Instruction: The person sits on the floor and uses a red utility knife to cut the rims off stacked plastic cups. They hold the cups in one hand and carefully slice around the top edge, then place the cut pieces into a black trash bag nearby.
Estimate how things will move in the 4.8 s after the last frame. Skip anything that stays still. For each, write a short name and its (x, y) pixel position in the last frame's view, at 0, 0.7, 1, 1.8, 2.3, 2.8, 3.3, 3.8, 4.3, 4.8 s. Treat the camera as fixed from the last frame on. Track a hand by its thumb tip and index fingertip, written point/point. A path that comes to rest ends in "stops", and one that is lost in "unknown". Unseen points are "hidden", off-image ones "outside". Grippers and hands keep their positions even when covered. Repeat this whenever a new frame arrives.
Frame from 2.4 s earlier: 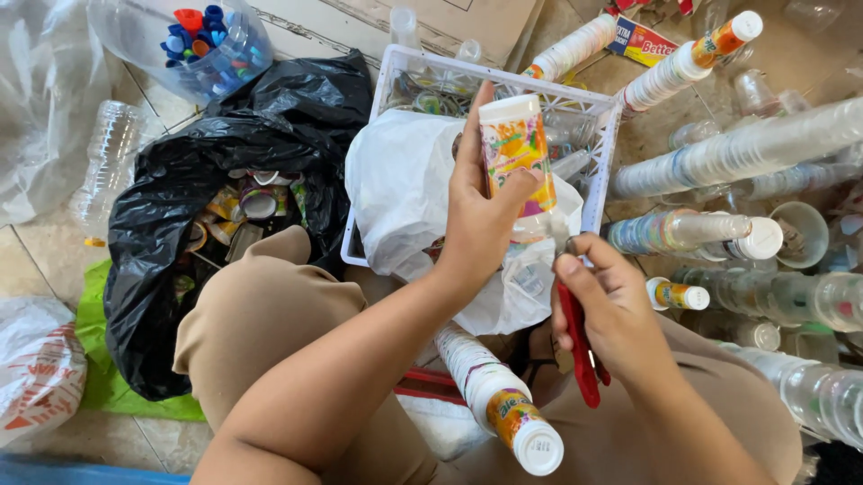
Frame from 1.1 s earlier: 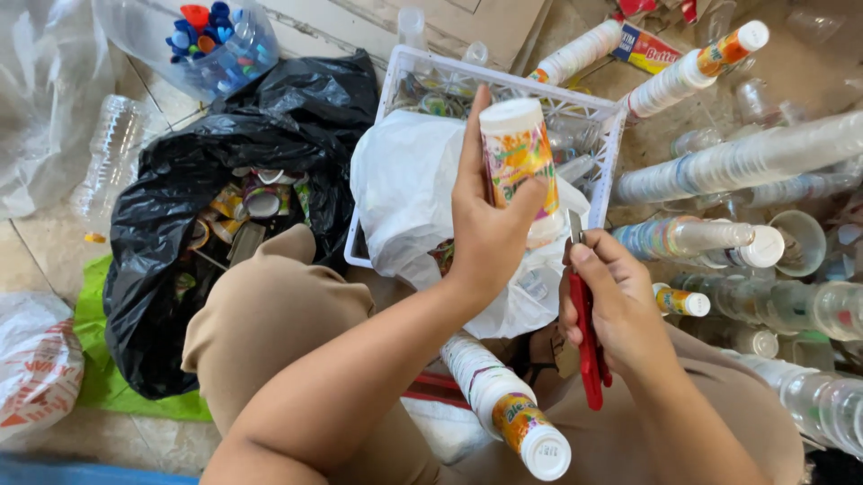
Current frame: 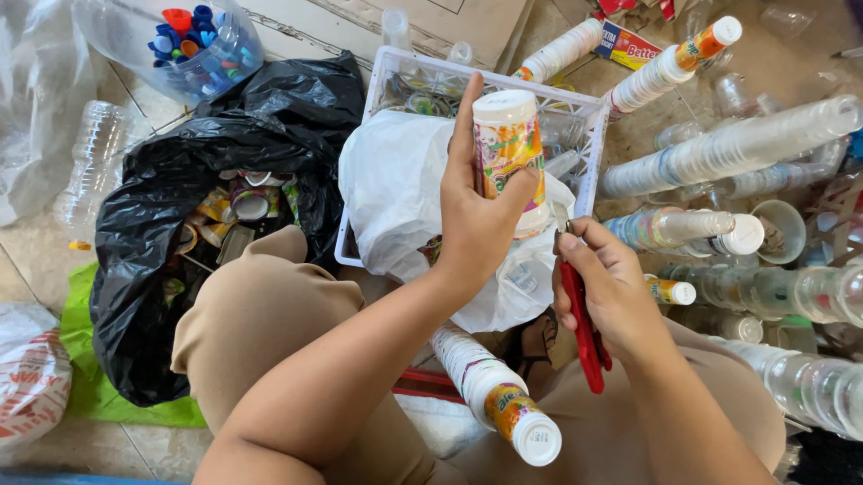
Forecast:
red utility knife: (577, 307) (575, 307) (570, 312) (559, 305) (585, 299) (579, 297) (573, 285) (571, 281) (567, 264) (537, 248)
orange and pink printed plastic cup: (510, 160) (517, 166) (516, 164) (505, 156) (516, 158) (508, 155) (511, 145) (511, 142) (519, 149) (435, 93)
left hand: (526, 181)/(476, 82) (531, 187)/(496, 87) (529, 185)/(494, 85) (530, 159)/(458, 90) (544, 175)/(475, 116) (546, 171)/(491, 125) (558, 160)/(492, 116) (552, 155)/(484, 110) (563, 159)/(483, 113) (469, 72)/(400, 80)
right hand: (567, 240)/(561, 251) (566, 243)/(560, 257) (560, 249)/(552, 259) (550, 235)/(540, 247) (585, 221)/(568, 234) (577, 224)/(562, 237) (574, 209)/(559, 225) (571, 206)/(559, 223) (581, 192)/(560, 218) (524, 255)/(541, 254)

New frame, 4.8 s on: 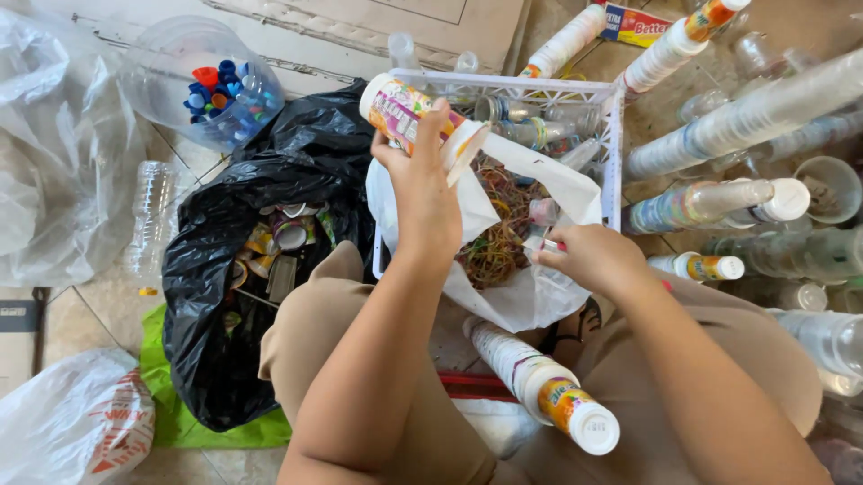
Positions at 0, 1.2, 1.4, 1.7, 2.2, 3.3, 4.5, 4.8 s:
red utility knife: (554, 248) (585, 276) (584, 276) (587, 272) (583, 266) (607, 210) (576, 208) (575, 220)
orange and pink printed plastic cup: (421, 124) (517, 148) (518, 152) (521, 154) (512, 157) (493, 146) (480, 158) (474, 155)
left hand: (445, 102)/(389, 117) (511, 186)/(493, 103) (522, 188)/(477, 100) (526, 185)/(469, 105) (530, 184)/(453, 125) (485, 128)/(486, 130) (517, 173)/(409, 154) (514, 172)/(406, 156)
right hand: (542, 257)/(560, 253) (582, 221)/(570, 246) (585, 210)/(565, 238) (589, 200)/(569, 233) (589, 191)/(569, 227) (572, 225)/(590, 236) (555, 213)/(571, 145) (561, 231)/(565, 165)

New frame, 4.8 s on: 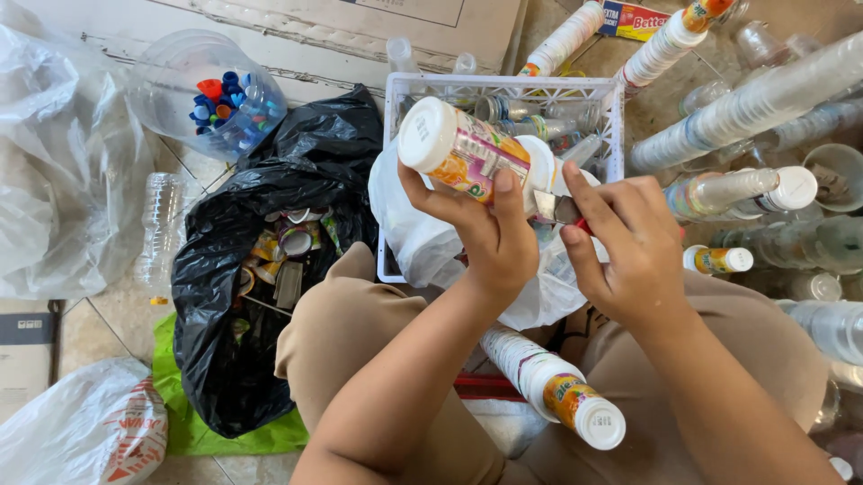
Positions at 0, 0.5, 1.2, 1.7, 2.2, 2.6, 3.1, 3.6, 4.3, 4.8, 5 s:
red utility knife: (577, 218) (583, 213) (626, 214) (657, 192) (544, 206) (543, 222) (616, 229) (650, 238) (615, 266) (697, 232) (719, 231)
orange and pink printed plastic cup: (472, 155) (487, 160) (510, 175) (519, 200) (570, 370) (592, 388) stops
orange printed plastic cup: hidden hidden hidden hidden hidden hidden hidden hidden (484, 287) (601, 258) (598, 243)
left hand: (513, 171)/(403, 159) (513, 171)/(415, 157) (543, 200)/(441, 160) (527, 236)/(454, 169) (569, 397)/(572, 337) (341, 456)/(336, 396) (288, 298)/(275, 295) (300, 301)/(292, 309) (469, 326)/(437, 319) (618, 306)/(619, 210) (603, 277)/(610, 192)
right hand: (564, 230)/(565, 161) (563, 214)/(566, 151) (585, 217)/(587, 206) (599, 194)/(607, 198) (529, 226)/(529, 215) (525, 234)/(532, 213) (590, 235)/(580, 216) (620, 241)/(610, 224) (573, 305)/(544, 245) (623, 232)/(634, 215) (662, 224)/(665, 212)

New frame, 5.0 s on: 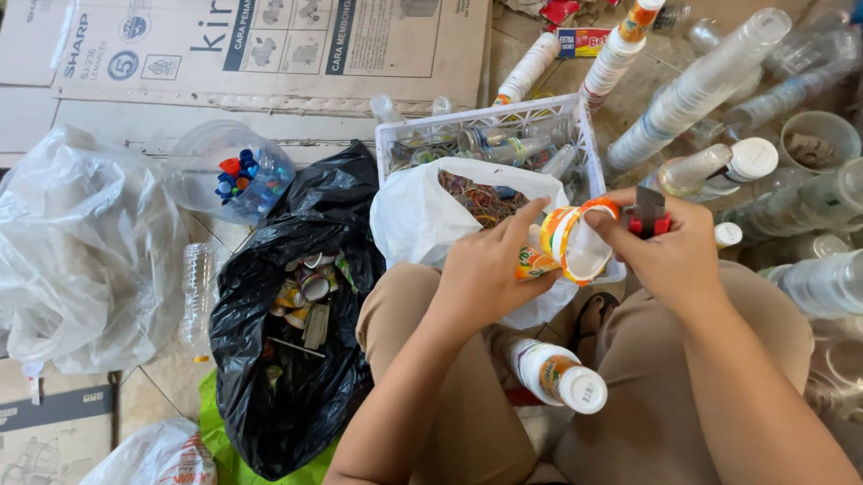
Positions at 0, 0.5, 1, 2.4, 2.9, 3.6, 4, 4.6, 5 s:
red utility knife: (647, 220) (636, 242) (608, 283) (816, 369) (671, 359) (641, 252) (644, 266) (608, 264) (638, 241)
orange printed plastic cup: (556, 248) (557, 225) (532, 245) (660, 346) (589, 376) (588, 414) stops
purple printed plastic cup: hidden hidden hidden hidden hidden hidden hidden (337, 304) (563, 251)
left hand: (555, 277)/(541, 201) (578, 259)/(523, 169) (573, 299)/(530, 211) (385, 253)/(392, 175) (278, 273)/(290, 218) (336, 324)/(310, 321) (320, 321)/(317, 312) (327, 319)/(313, 294) (544, 260)/(549, 220)
right hand: (598, 221)/(599, 210) (650, 203)/(628, 187) (594, 223)/(582, 242) (716, 394)/(714, 314) (641, 404)/(642, 316) (598, 248)/(601, 251) (600, 256)/(596, 255) (569, 258)/(559, 248) (590, 239)/(597, 225)

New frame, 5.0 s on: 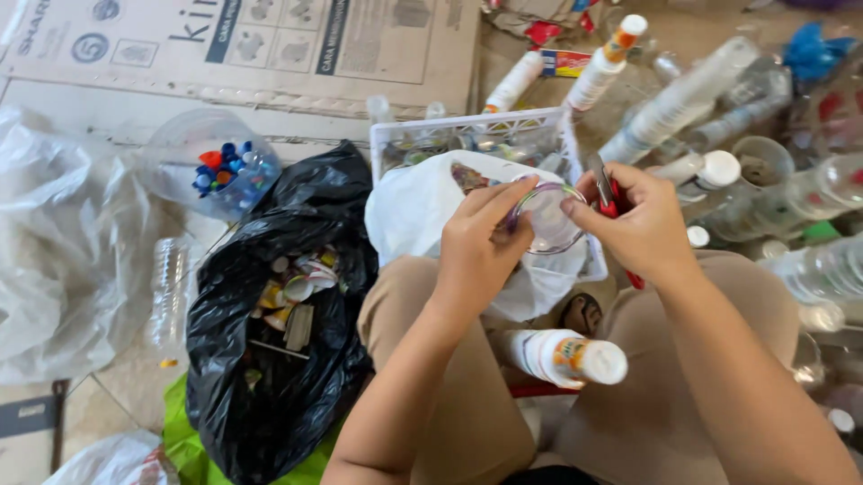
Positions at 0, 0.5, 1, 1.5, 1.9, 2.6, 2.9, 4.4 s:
red utility knife: (612, 213) (644, 261) (612, 249) (601, 246) (597, 244) (591, 245) (589, 244) (541, 231)
purple printed plastic cup: (546, 218) (581, 222) (551, 224) (549, 219) (544, 213) (541, 217) (546, 217) (484, 182)
left hand: (529, 223)/(537, 182) (598, 251)/(582, 183) (554, 224)/(554, 182) (558, 206)/(554, 176) (551, 203)/(539, 171) (556, 209)/(531, 179) (566, 209)/(538, 176) (513, 208)/(478, 164)
right hand: (570, 211)/(576, 199) (627, 212)/(622, 206) (598, 249)/(601, 241) (585, 246)/(591, 245) (576, 243)/(583, 243) (569, 237)/(572, 247) (564, 238)/(573, 250) (526, 244)/(555, 254)

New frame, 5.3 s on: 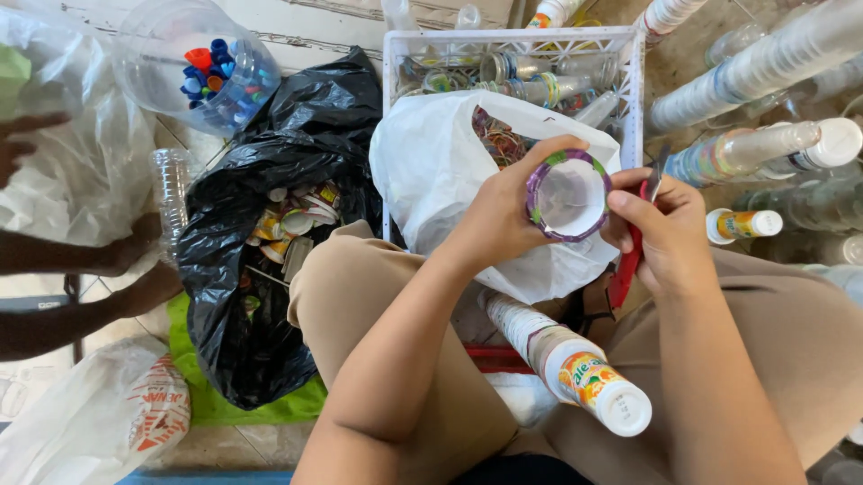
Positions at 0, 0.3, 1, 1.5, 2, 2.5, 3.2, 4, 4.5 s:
red utility knife: (634, 242) (630, 236) (627, 245) (630, 245) (618, 247) (615, 229) (603, 253) (589, 272) (587, 273)
purple printed plastic cup: (566, 195) (571, 211) (579, 186) (585, 184) (562, 176) (545, 148) (508, 144) (517, 156) (505, 155)
left hand: (571, 235)/(577, 149) (565, 251)/(588, 167) (545, 212)/(543, 142) (541, 202)/(549, 159) (530, 164)/(536, 146) (524, 170)/(522, 117) (499, 174)/(515, 131) (536, 174)/(527, 144) (530, 173)/(515, 139)
right hand: (619, 201)/(617, 188) (619, 206)/(608, 180) (634, 193)/(633, 176) (637, 192)/(634, 176) (604, 206)/(608, 194) (579, 203)/(594, 193) (611, 194)/(582, 197) (575, 208)/(563, 227) (577, 208)/(565, 226)

